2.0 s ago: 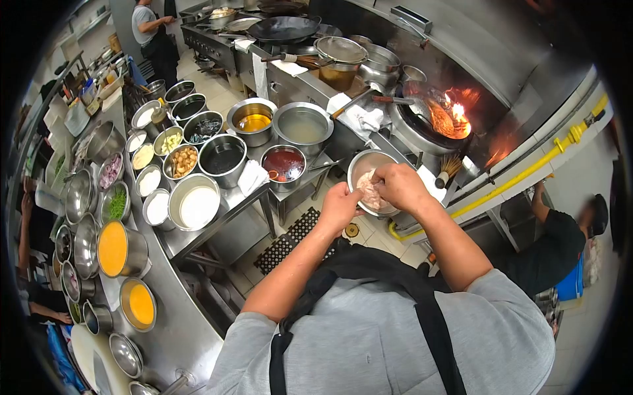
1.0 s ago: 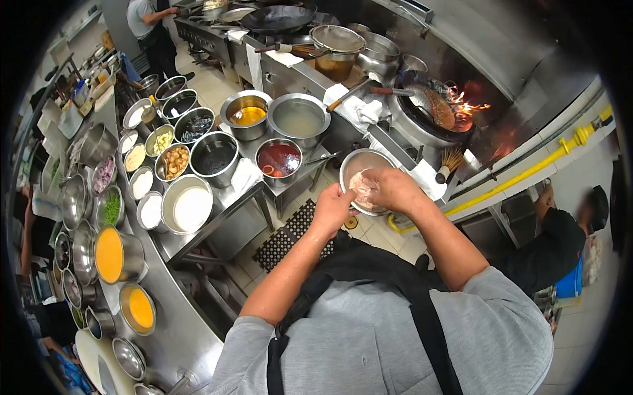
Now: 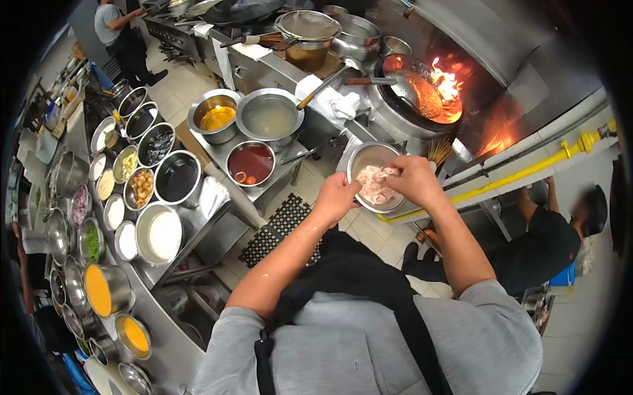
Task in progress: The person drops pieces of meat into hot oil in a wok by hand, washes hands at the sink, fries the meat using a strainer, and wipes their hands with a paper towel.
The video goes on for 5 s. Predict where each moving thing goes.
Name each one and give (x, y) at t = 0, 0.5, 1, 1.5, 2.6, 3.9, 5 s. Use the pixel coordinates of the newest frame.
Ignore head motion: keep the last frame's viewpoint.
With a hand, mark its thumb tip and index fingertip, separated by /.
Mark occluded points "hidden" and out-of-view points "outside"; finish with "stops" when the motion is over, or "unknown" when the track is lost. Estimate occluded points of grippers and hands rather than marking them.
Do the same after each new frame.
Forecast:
small steel mixing bowl: (378, 177) (418, 102) (405, 106) (408, 132) (439, 99) (399, 143) (407, 103)
battered raw meat pieces: (375, 184) (416, 105) (403, 109) (399, 140) (436, 104) (394, 155) (405, 107)
left hand: (361, 183)/(361, 185) (405, 108)/(404, 111) (395, 110)/(393, 114) (392, 136)/(391, 137) (428, 102)/(429, 104) (385, 145)/(387, 148) (397, 107)/(398, 109)
right hand: (389, 181)/(389, 170) (442, 80)/(441, 80) (434, 71)/(435, 73) (401, 133)/(404, 128) (444, 99)/(444, 94) (393, 141)/(398, 135) (434, 97)/(433, 100)

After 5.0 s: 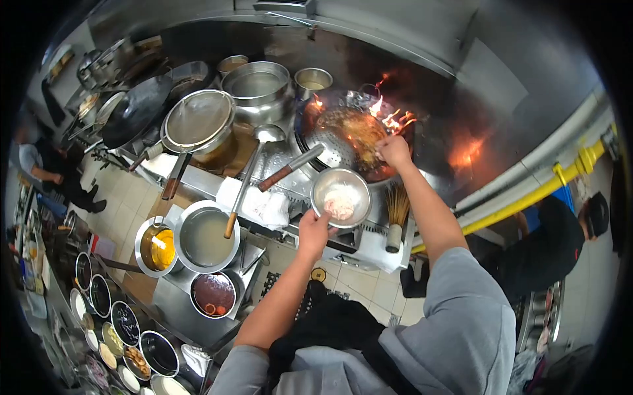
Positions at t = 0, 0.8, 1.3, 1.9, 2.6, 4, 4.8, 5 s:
small steel mixing bowl: (340, 197) (360, 144) (330, 157) (360, 142) (369, 143) (343, 148) (419, 273) (438, 287)
battered raw meat pieces: (339, 204) (353, 154) (326, 170) (357, 154) (358, 154) (374, 146) (362, 138) (362, 138)
left hand: (329, 212)/(331, 211) (348, 156)/(350, 157) (319, 172)/(321, 173) (350, 154)/(352, 154) (359, 153)/(360, 154) (332, 159)/(333, 163) (406, 277)/(405, 278) (426, 292)/(425, 294)
right hand: (374, 150)/(375, 152) (370, 106)/(369, 105) (334, 109)/(333, 105) (361, 150)/(360, 143) (357, 152)/(356, 147) (379, 145)/(377, 141) (413, 278)/(406, 268) (431, 292)/(426, 281)

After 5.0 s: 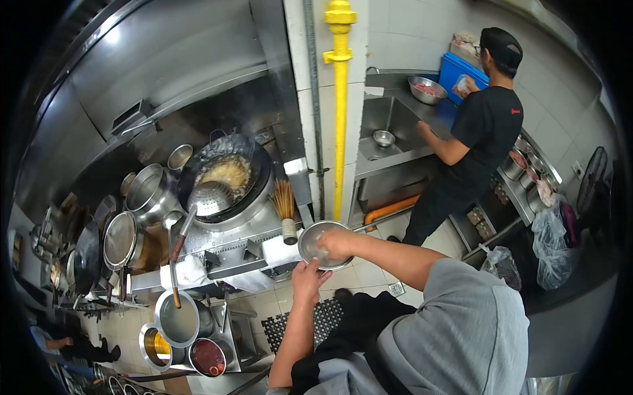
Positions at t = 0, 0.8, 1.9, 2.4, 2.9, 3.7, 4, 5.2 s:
small steel mixing bowl: (325, 246) (394, 165) (373, 123) (370, 109) (381, 132) (385, 119) (385, 119) hidden
left hand: (316, 258)/(319, 259) (385, 173)/(386, 176) (367, 143)/(366, 143) (365, 141)/(364, 141) (362, 147)/(361, 149) (367, 140)/(366, 140) (370, 137)/(370, 137) (368, 346)/(363, 345)
right hand: (328, 253)/(319, 247) (396, 161)/(393, 157) (381, 114)/(379, 111) (374, 103)/(373, 101) (391, 136)/(390, 137) (381, 120)/(380, 120) (363, 104)/(361, 97) (347, 251)/(344, 246)

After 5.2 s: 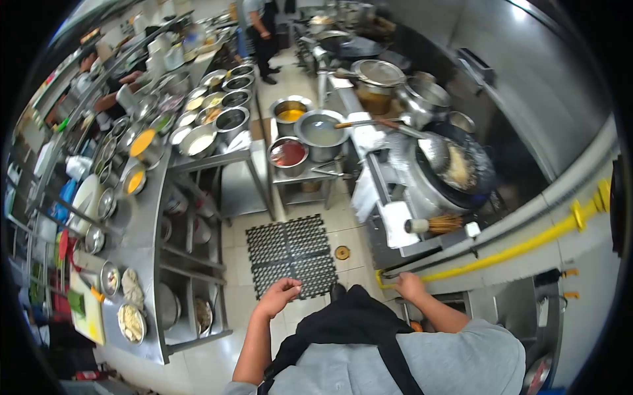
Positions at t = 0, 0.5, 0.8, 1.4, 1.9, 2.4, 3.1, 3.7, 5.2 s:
steel bowl of noodles: (132, 323) (132, 323) (132, 323) (127, 319) (141, 232) (187, 190) (146, 238) (128, 285) (129, 300)
beige cleaning rag: (133, 287) (133, 287) (133, 287) (133, 287) (133, 287) (131, 222) (120, 316) (130, 342) (115, 329)
white hand towel: (364, 195) (363, 178) (332, 190) hidden hidden hidden hidden hidden hidden
left hand: (300, 288)/(300, 285) (243, 276)/(242, 280) (201, 291)/(199, 293) (129, 333)/(132, 334) (130, 259)/(132, 262) (138, 205)/(128, 209) (123, 311)/(117, 312) (132, 335)/(125, 334) (146, 165)/(142, 160)
right hand: (398, 284)/(402, 282) (353, 193)/(358, 201) (334, 192)/(338, 197) (216, 202)/(219, 201) (153, 215)/(158, 219) (198, 178)/(200, 184) (152, 218)/(157, 221) (128, 265)/(134, 263) (216, 97)/(218, 98)

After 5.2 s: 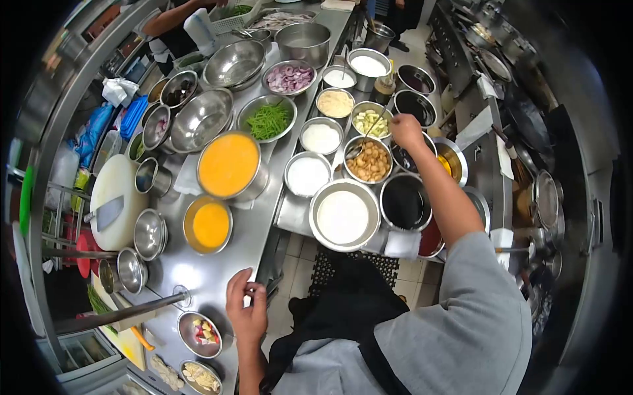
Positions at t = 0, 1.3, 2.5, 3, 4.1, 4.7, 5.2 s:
handful of pale yellow slices: hidden (222, 299) (199, 334) (199, 334) (199, 334) (199, 334) hidden
left hand: (260, 289)/(249, 272) (254, 349)/(246, 339) (279, 292)/(272, 280) (290, 296)/(283, 284) (257, 368)/(253, 360) (268, 368)/(264, 359) (294, 357)/(293, 350)
right hand: (388, 130)/(388, 128) (209, 314)/(208, 309) (368, 160)/(369, 149) (368, 158)/(366, 152) (318, 189)/(318, 185) (261, 320)/(262, 310) (451, 321)/(457, 324)

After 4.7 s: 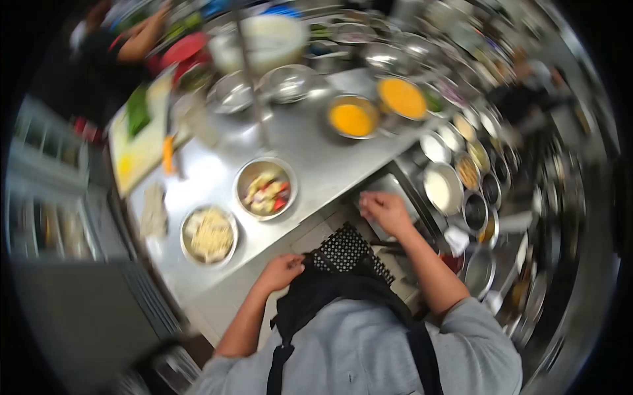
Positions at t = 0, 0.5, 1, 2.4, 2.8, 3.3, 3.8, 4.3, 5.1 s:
fine mesh skimmer: (536, 297) (536, 297) (536, 297) outside outside outside outside outside outside
left hand: (302, 268)/(301, 258) (322, 278)/(321, 272) (392, 297)/(392, 294) (483, 327)/(482, 326) (485, 342)/(484, 342) (495, 339)/(494, 340) (490, 341)/(489, 341) (503, 343)/(508, 344) (513, 347)/(512, 351)
right hand: (366, 206)/(365, 202) (425, 345)/(424, 353) (433, 336)/(427, 337) outside outside outside outside outside outside

